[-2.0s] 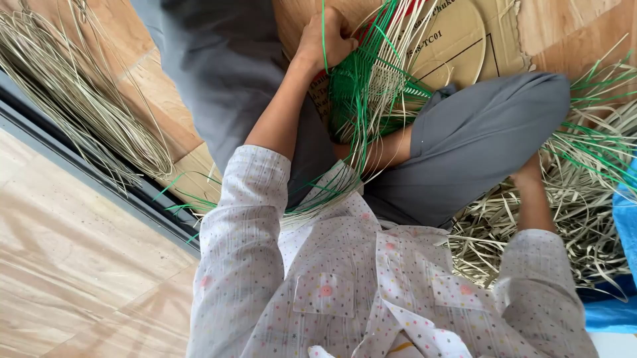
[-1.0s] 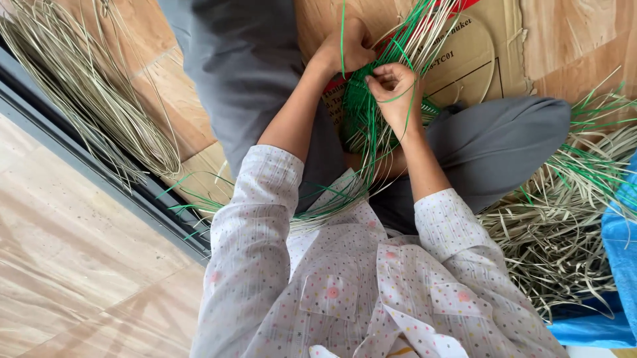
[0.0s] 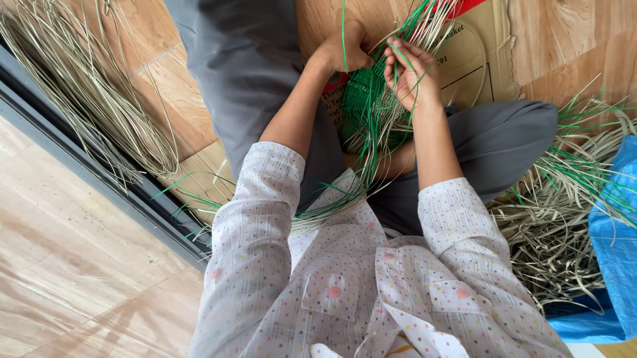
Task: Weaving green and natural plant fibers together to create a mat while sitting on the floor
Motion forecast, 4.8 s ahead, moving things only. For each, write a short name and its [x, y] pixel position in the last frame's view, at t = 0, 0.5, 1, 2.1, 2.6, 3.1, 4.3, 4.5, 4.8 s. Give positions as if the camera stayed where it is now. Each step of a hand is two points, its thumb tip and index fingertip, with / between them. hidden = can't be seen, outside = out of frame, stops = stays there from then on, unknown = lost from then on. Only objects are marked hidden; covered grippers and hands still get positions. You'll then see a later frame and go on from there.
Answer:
left hand: [365, 64]/[352, 50] [360, 57]/[353, 50] [366, 59]/[356, 60] [365, 61]/[354, 49] [374, 65]/[357, 55] [369, 65]/[355, 51] [373, 57]/[353, 51] [376, 57]/[357, 57] [376, 53]/[357, 54]
right hand: [394, 43]/[387, 39] [376, 55]/[379, 64] [375, 62]/[381, 64] [363, 78]/[367, 81] [392, 45]/[394, 40] [394, 60]/[384, 56] [364, 83]/[363, 84] stops

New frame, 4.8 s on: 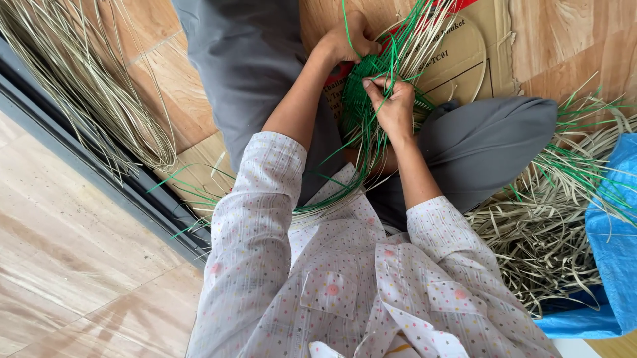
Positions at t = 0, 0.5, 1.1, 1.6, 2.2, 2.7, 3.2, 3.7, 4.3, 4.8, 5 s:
left hand: [377, 48]/[358, 49] [365, 54]/[362, 45] [373, 62]/[379, 28] [375, 60]/[381, 31] [374, 63]/[379, 38] [373, 61]/[375, 42] [371, 64]/[380, 43] [379, 57]/[384, 35] [377, 62]/[384, 35] [374, 59]/[385, 38] [376, 65]/[381, 35]
right hand: [365, 80]/[363, 83] [401, 72]/[404, 70] [374, 74]/[372, 75] [383, 73]/[383, 77] [371, 89]/[371, 90] [368, 76]/[372, 86] [377, 73]/[377, 79] [387, 52]/[384, 63] [389, 55]/[384, 54] [393, 41]/[403, 59] [380, 56]/[381, 65]

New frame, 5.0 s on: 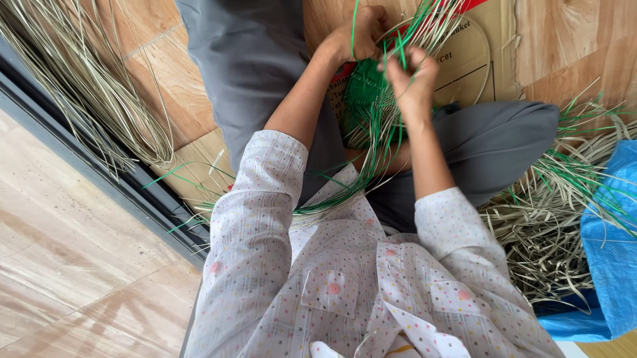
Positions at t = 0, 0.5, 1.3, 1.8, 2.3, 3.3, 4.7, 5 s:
right hand: [387, 53]/[388, 62] [371, 78]/[372, 77] [375, 78]/[376, 91] [369, 82]/[378, 82] [399, 52]/[401, 53] [388, 61]/[393, 62] [394, 58]/[395, 65] [394, 53]/[396, 49]

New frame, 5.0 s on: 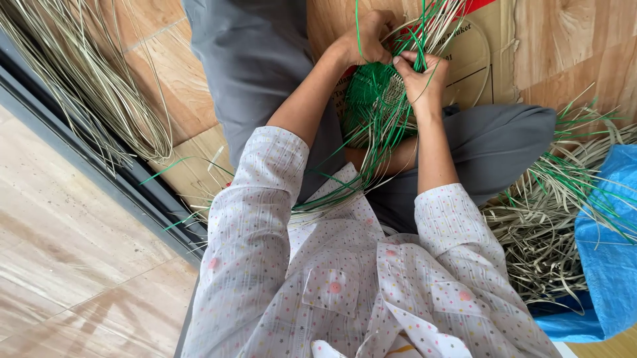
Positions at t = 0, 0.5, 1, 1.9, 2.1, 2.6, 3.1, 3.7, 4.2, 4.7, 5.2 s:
right hand: [397, 57]/[398, 53] [399, 59]/[402, 65] [403, 71]/[406, 74] [393, 68]/[397, 77] [423, 39]/[420, 32] [399, 54]/[401, 59] [373, 94]/[374, 98] [400, 80]/[397, 76] [384, 78]/[388, 97] [388, 83]/[390, 86] [384, 78]/[387, 85]

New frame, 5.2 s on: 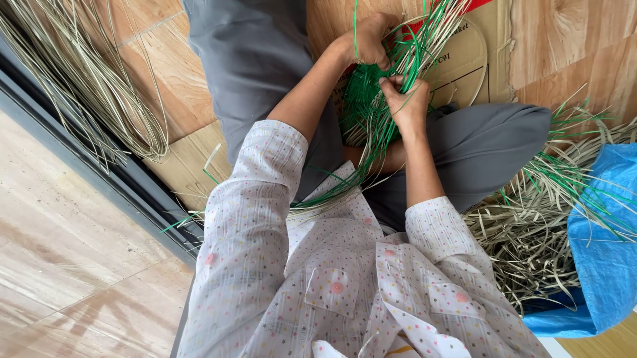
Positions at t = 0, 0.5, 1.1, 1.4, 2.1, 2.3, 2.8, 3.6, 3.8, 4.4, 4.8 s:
right hand: [382, 77]/[385, 85] [397, 66]/[398, 70] [404, 64]/[408, 65] [411, 58]/[411, 63] [416, 48]/[415, 51] [382, 87]/[387, 89] [390, 93]/[393, 96] [415, 50]/[415, 49] [398, 69]/[396, 68] [404, 56]/[406, 60] [378, 89]/[381, 97]

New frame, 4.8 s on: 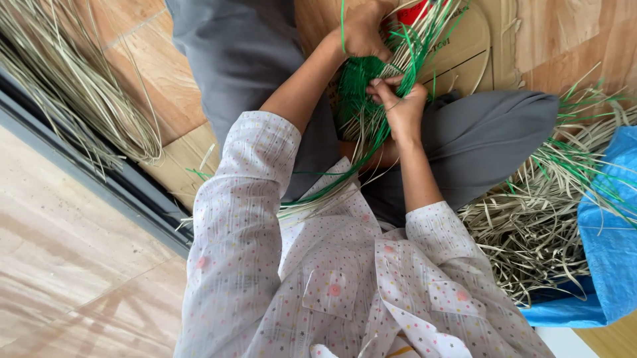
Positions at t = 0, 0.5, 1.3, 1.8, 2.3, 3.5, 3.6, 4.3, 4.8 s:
right hand: [375, 79]/[379, 87] [387, 76]/[383, 76] [398, 54]/[399, 54] [418, 39]/[418, 43] [370, 94]/[376, 96] [389, 73]/[387, 67] [389, 74]/[386, 74] [407, 45]/[405, 50] [397, 55]/[400, 52]

